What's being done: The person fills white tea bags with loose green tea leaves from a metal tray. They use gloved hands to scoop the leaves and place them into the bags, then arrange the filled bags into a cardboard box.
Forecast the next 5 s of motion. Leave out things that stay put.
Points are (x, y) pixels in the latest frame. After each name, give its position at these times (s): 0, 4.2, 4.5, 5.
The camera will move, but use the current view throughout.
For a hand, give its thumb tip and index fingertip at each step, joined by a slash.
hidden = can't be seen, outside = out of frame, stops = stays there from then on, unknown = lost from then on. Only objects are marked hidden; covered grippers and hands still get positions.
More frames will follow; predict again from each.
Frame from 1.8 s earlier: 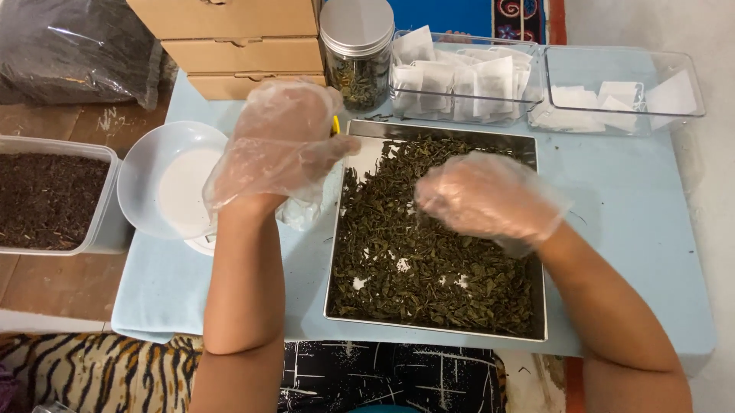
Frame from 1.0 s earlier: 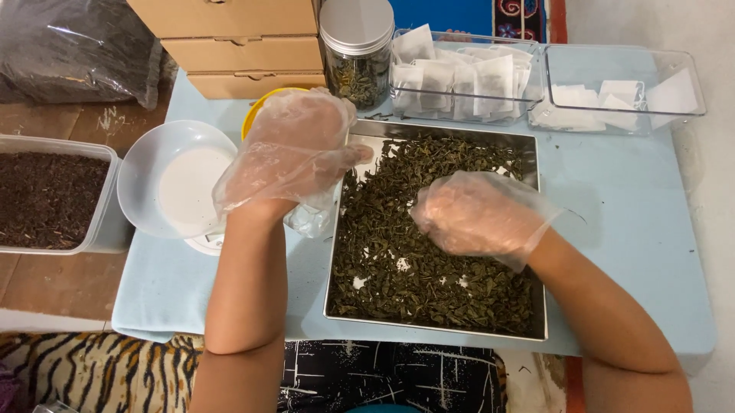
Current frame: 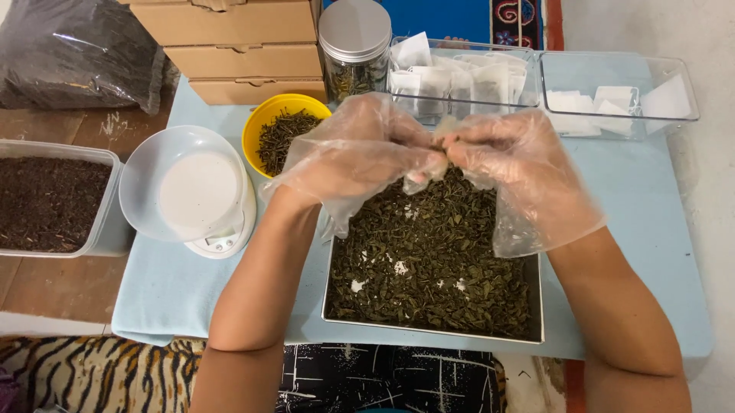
left hand: (437, 164)/(429, 186) (342, 127)/(301, 140) (340, 134)/(305, 125) (348, 133)/(312, 143)
right hand: (450, 157)/(443, 140) (449, 181)/(444, 180) (447, 190)/(419, 182) (447, 192)/(411, 186)

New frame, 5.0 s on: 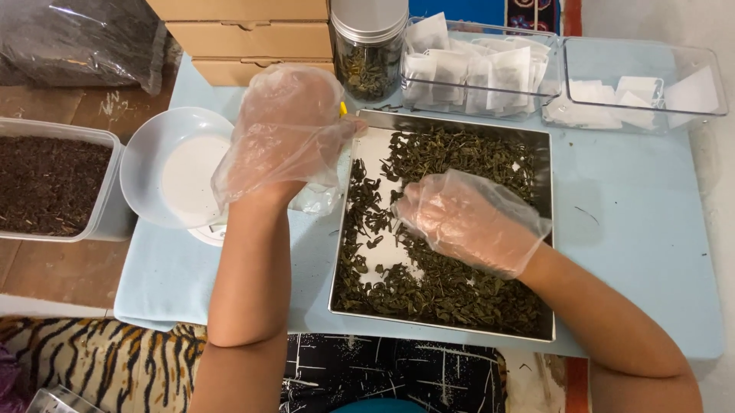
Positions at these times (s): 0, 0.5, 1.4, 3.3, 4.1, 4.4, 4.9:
dried tea leaf sprig: hidden hidden hidden hidden hidden (459, 197) (452, 157)
left hand: (359, 121)/(320, 130) (376, 138)/(342, 153) (366, 124)/(357, 149) (352, 124)/(316, 110) (369, 131)/(331, 132) (396, 161)/(375, 178) (451, 167)/(443, 169)
right hand: (462, 187)/(423, 179) (435, 199)/(422, 209) (462, 146)/(453, 141) (430, 283)/(439, 293) (431, 254)/(434, 256) (449, 219)/(436, 217) (462, 168)/(451, 168)

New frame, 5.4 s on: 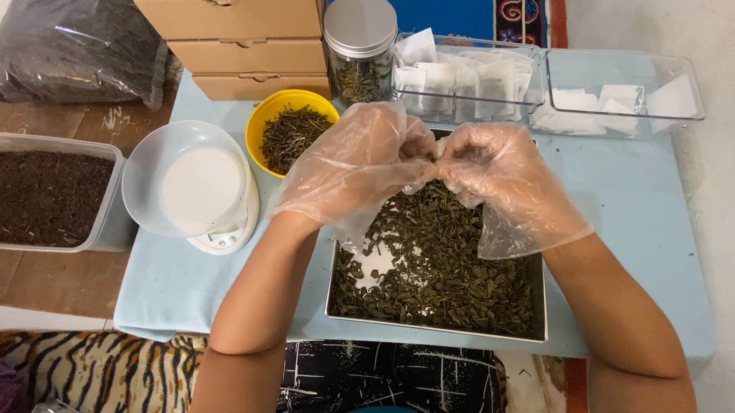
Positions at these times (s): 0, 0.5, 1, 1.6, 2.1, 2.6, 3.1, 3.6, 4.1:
dried tea leaf sprig: hidden hidden hidden hidden hidden hidden (430, 179) (427, 167) (444, 160)
left hand: (427, 165)/(427, 168) (368, 139)/(371, 153) (312, 119)/(283, 125) (350, 127)/(310, 130) (355, 124)/(306, 135) (366, 125)/(327, 143) (423, 190)/(407, 188) (417, 158)/(413, 177) (436, 164)/(433, 174)
right hand: (434, 172)/(440, 169) (446, 170)/(435, 172) (470, 216)/(417, 212) (434, 226)/(422, 224) (452, 285)/(437, 300) (442, 263)/(428, 272) (435, 192)/(438, 155) (451, 167)/(453, 122) (448, 149)/(458, 108)

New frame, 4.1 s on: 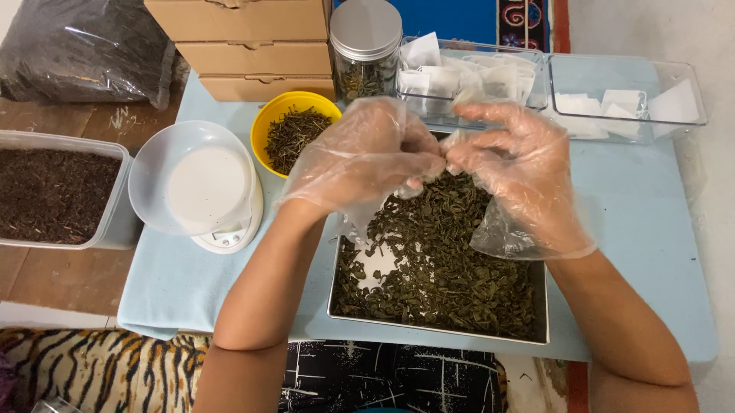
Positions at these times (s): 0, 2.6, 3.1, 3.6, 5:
dried tea leaf sprig: hidden (476, 226) (454, 217) hidden hidden
left hand: (437, 167)/(433, 177) (412, 184)/(377, 193) (425, 207)/(410, 219) (303, 122)/(301, 145) (313, 114)/(288, 130)
right hand: (448, 152)/(459, 112) (457, 235)/(472, 242) (456, 227)/(450, 228) (485, 194)/(488, 182) (443, 252)/(438, 262)

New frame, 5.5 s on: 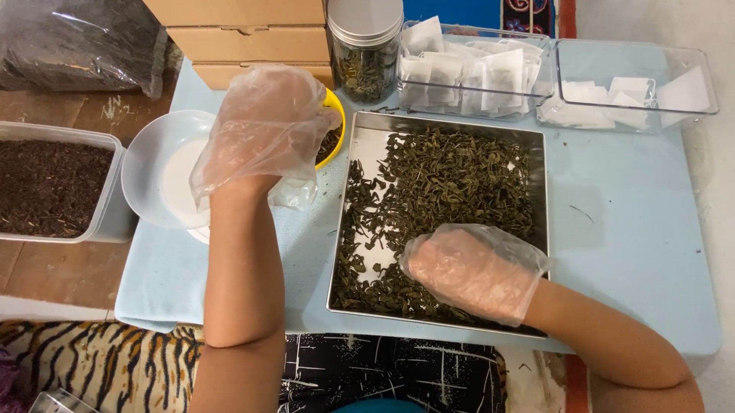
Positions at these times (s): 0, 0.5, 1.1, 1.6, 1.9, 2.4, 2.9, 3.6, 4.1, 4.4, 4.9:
small dark clump of tea leaves: hidden (472, 213) (477, 159) hidden hidden hidden hidden hidden hidden hidden hidden
left hand: (316, 113)/(297, 124) (424, 150)/(402, 161) (476, 101)/(510, 153) (345, 78)/(310, 125) (401, 116)/(346, 130) (415, 182)/(422, 158) (413, 198)/(429, 187) (430, 193)/(391, 175) (422, 179)/(399, 175) (421, 179)/(400, 171) (414, 187)/(391, 171)
right hand: (438, 237)/(432, 236) (457, 215)/(448, 222) (502, 154)/(494, 128) (508, 144)/(503, 122) (496, 183)/(480, 147) (466, 216)/(460, 190) (458, 232)/(456, 185) (487, 183)/(468, 190) (492, 230)/(489, 232) (451, 229)/(461, 232) (462, 184)/(463, 190)

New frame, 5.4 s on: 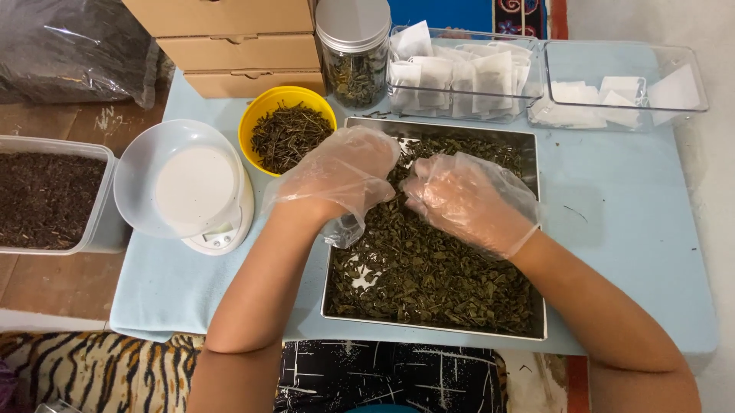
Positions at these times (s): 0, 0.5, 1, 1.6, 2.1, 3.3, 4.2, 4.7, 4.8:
dried tea leaf sprig: hidden (458, 164) (452, 165) (438, 157) hidden hidden hidden hidden hidden
left hand: (398, 179)/(381, 179) (393, 170)/(376, 176) (417, 134)/(414, 148) (432, 150)/(429, 165) (294, 117)/(288, 121) (390, 190)/(384, 191) (388, 168)/(366, 167) (406, 179)/(385, 170) (406, 171)/(391, 165)
right hand: (423, 202)/(416, 199) (438, 182)/(436, 187) (438, 181)/(437, 182) (444, 165)/(445, 162) (437, 180)/(412, 177) (465, 189)/(464, 185) (614, 78)/(607, 66) (608, 112)/(626, 103) (620, 106)/(635, 103)

